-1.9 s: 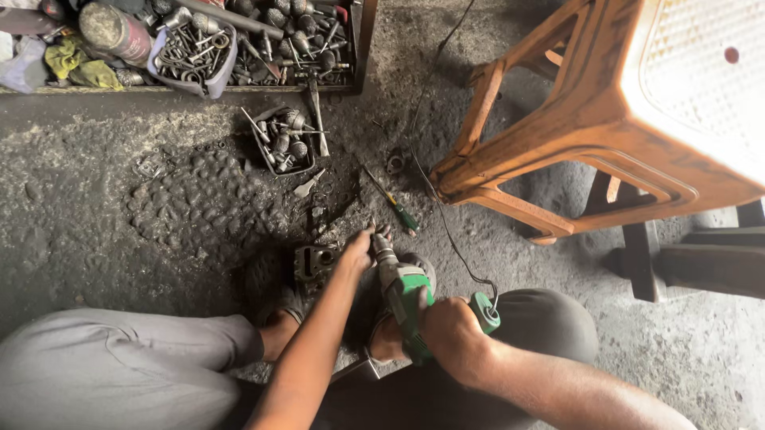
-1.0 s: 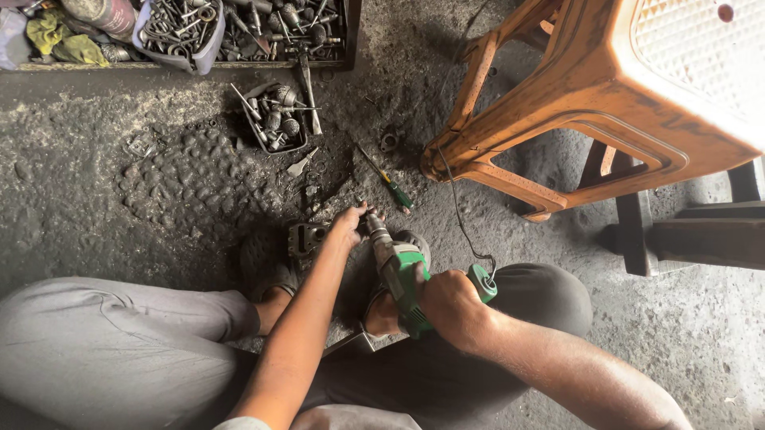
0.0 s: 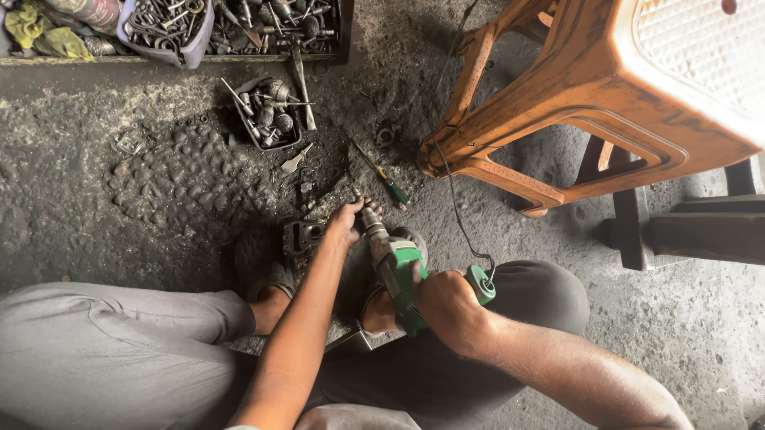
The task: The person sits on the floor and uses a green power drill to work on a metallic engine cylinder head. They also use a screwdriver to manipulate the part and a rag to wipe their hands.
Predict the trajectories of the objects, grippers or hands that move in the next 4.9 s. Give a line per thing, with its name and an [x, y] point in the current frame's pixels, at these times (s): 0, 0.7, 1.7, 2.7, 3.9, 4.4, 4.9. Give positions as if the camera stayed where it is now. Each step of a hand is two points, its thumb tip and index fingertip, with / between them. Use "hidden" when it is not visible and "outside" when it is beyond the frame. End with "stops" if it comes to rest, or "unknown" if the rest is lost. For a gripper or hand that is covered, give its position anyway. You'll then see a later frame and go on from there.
green power drill: [402, 272] [412, 279] [417, 269] [420, 249] [355, 299] [376, 304] [380, 298]
metal engine cylinder head: [304, 238] [304, 238] [328, 224] [332, 210] [338, 214] stops
left hand: [367, 188]/[377, 191] [406, 213]/[407, 223] [320, 191]/[313, 197] [323, 185]/[313, 209] [325, 188]/[317, 216] [324, 184]/[317, 214] [324, 184]/[322, 212]
right hand: [446, 310]/[417, 261] [454, 313]/[431, 282] [447, 292]/[418, 246] [448, 289]/[452, 239] [380, 330]/[375, 282] [414, 366]/[408, 291] [402, 361]/[410, 288]

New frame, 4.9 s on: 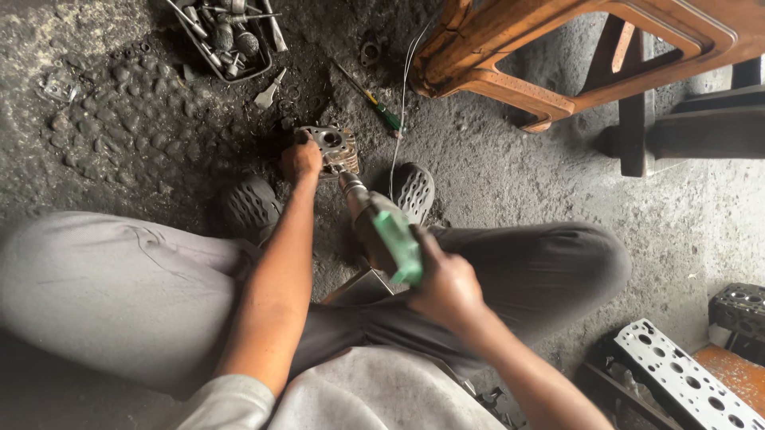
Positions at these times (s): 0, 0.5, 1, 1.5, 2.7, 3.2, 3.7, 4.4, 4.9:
green power drill: [387, 235] [395, 183] [442, 185] [391, 219] [380, 249] [382, 248] [383, 247] [422, 183] [384, 221]
left hand: [306, 118]/[308, 150] [312, 127]/[316, 152] [308, 136]/[313, 151] [294, 125]/[290, 145] [312, 123]/[307, 159] [382, 172]/[375, 175] [315, 107]/[306, 135] [310, 116]/[295, 123] [305, 112]/[301, 128]
right hand: [416, 293]/[418, 221] [430, 214]/[422, 175] [477, 223]/[478, 182] [424, 254]/[413, 191] [411, 293]/[395, 236] [408, 277]/[387, 238] [413, 276]/[392, 239] [462, 219]/[439, 168] [418, 260]/[401, 196]

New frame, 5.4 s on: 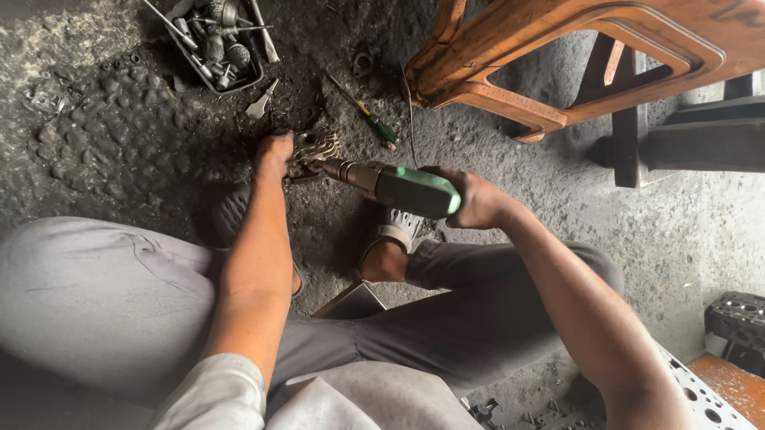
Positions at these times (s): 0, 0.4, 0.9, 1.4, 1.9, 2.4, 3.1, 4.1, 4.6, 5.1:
green power drill: [412, 190] [376, 224] [380, 221] [374, 256] [372, 243] [348, 237] [366, 219] [348, 249] [362, 243] [387, 187]
metal engine cylinder head: [312, 153] [315, 153] [328, 159] [328, 159] [329, 159] [311, 150] [309, 148] [318, 149] [324, 150] [324, 150]
left hand: [298, 120]/[299, 135] [297, 120]/[292, 135] [300, 121]/[288, 128] [305, 125]/[290, 126] [303, 117]/[291, 125] [296, 118]/[287, 131] [295, 117]/[291, 129] [293, 114]/[291, 141] [295, 115]/[292, 134] [310, 136]/[296, 139]
right hand: [446, 224]/[428, 173] [402, 266]/[404, 207] [416, 251]/[411, 215] [387, 283]/[370, 247] [387, 282]/[389, 211] [371, 275]/[361, 227] [393, 263]/[384, 197] [367, 284]/[367, 228] [386, 279]/[375, 227] [416, 209]/[406, 179]

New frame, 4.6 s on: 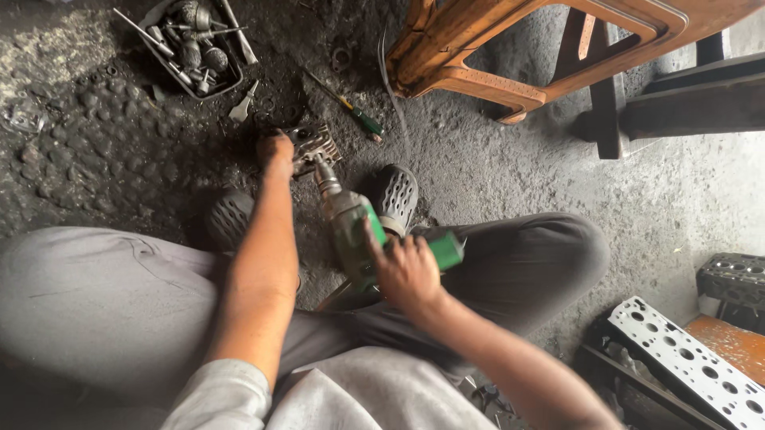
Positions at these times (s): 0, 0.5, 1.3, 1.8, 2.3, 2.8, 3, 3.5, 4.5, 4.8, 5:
green power drill: [356, 235] [376, 177] [393, 228] [452, 210] [442, 210] [442, 207] [442, 207] [524, 191] [444, 207] stops
metal engine cylinder head: [311, 148] [311, 149] [314, 149] [318, 169] [306, 143] [337, 70] [351, 128] [384, 195] [336, 142] [323, 135] [338, 141]
left hand: [279, 115]/[277, 135] [296, 135]/[282, 139] [285, 125]/[285, 135] [313, 158]/[305, 149] [312, 151]/[270, 126] [329, 137]/[297, 89] [340, 205]/[306, 152] [341, 241]/[325, 220] [308, 184]/[312, 148] [282, 168]/[284, 144] [284, 168]/[290, 138]
right hand: [383, 269]/[368, 218] [406, 197]/[394, 168] [438, 254]/[406, 221] [477, 233]/[459, 187] [471, 233]/[446, 176] [470, 228]/[450, 180] [473, 227]/[451, 178] [463, 223]/[446, 206] [480, 226]/[453, 177] stops

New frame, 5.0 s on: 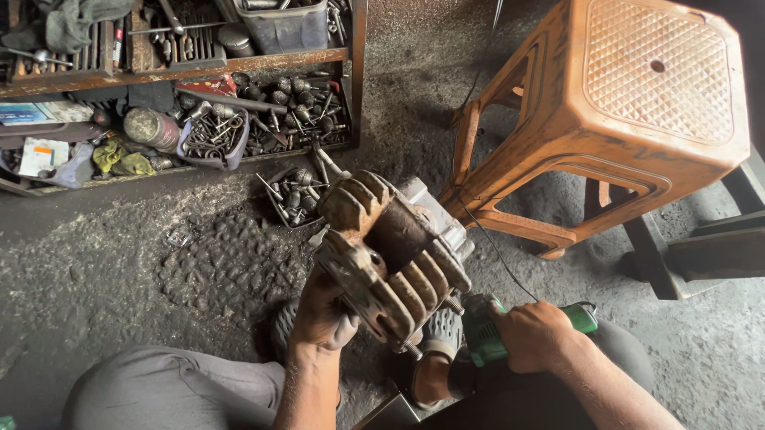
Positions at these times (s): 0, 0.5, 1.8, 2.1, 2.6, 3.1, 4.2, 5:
green power drill: [485, 332] [487, 331] [490, 334] [488, 333] [487, 335] [482, 335] [486, 334] [450, 336]
metal engine cylinder head: [388, 257] [381, 248] [349, 236] [348, 243] [361, 229] [348, 230] [378, 265] [385, 281]
left hand: [346, 274]/[353, 253] [369, 306]/[346, 266] [374, 296]/[304, 262] [375, 304]/[311, 273] [349, 274]/[325, 233] [316, 266]/[331, 235] [372, 258]/[378, 257] [388, 267]/[373, 275]
right hand: [524, 351]/[494, 299] [523, 353]/[496, 303] [531, 356]/[499, 301] [530, 357]/[499, 302] [526, 358]/[496, 303] [519, 358]/[491, 303] [525, 361]/[497, 310] [496, 377]/[467, 303]

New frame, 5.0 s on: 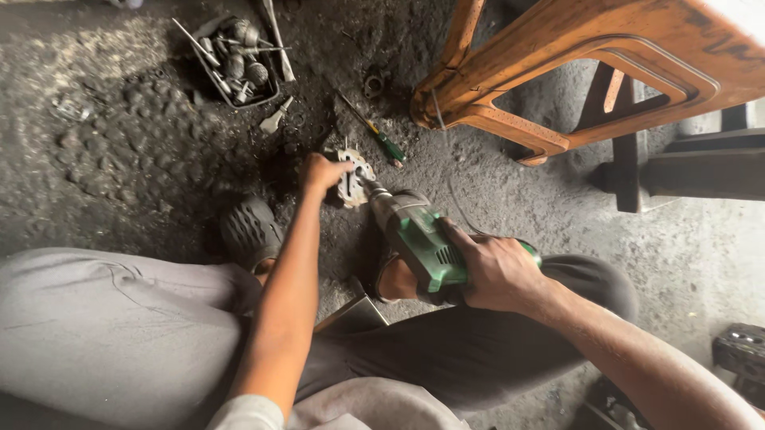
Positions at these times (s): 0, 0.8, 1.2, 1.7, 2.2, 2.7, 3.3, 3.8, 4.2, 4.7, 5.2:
green power drill: [422, 245] [408, 243] [413, 244] [439, 230] [407, 242] [450, 190] [398, 242] [413, 206] [388, 218] [392, 224] [391, 233]
metal engine cylinder head: [351, 177] [363, 182] [361, 185] [358, 185] [351, 184] [348, 186] [345, 178] [322, 172] [319, 165] [325, 160] [332, 162]
left hand: [356, 162]/[338, 170] [373, 163]/[345, 146] [373, 164]/[346, 151] [380, 162]/[356, 152] [374, 162]/[336, 151] [370, 170]/[342, 158] [364, 164]/[323, 148] [334, 142]/[312, 146] [323, 126]/[288, 138] [332, 123]/[310, 134] [345, 124]/[332, 137]
right hand: [462, 285]/[444, 212] [431, 286]/[425, 216] [431, 286]/[438, 214] [473, 278]/[461, 219] [424, 286]/[439, 221] [488, 225]/[467, 214] [411, 286]/[423, 219] [447, 250]/[428, 218] [421, 256]/[415, 202] [428, 262]/[411, 195] [404, 282]/[409, 206]

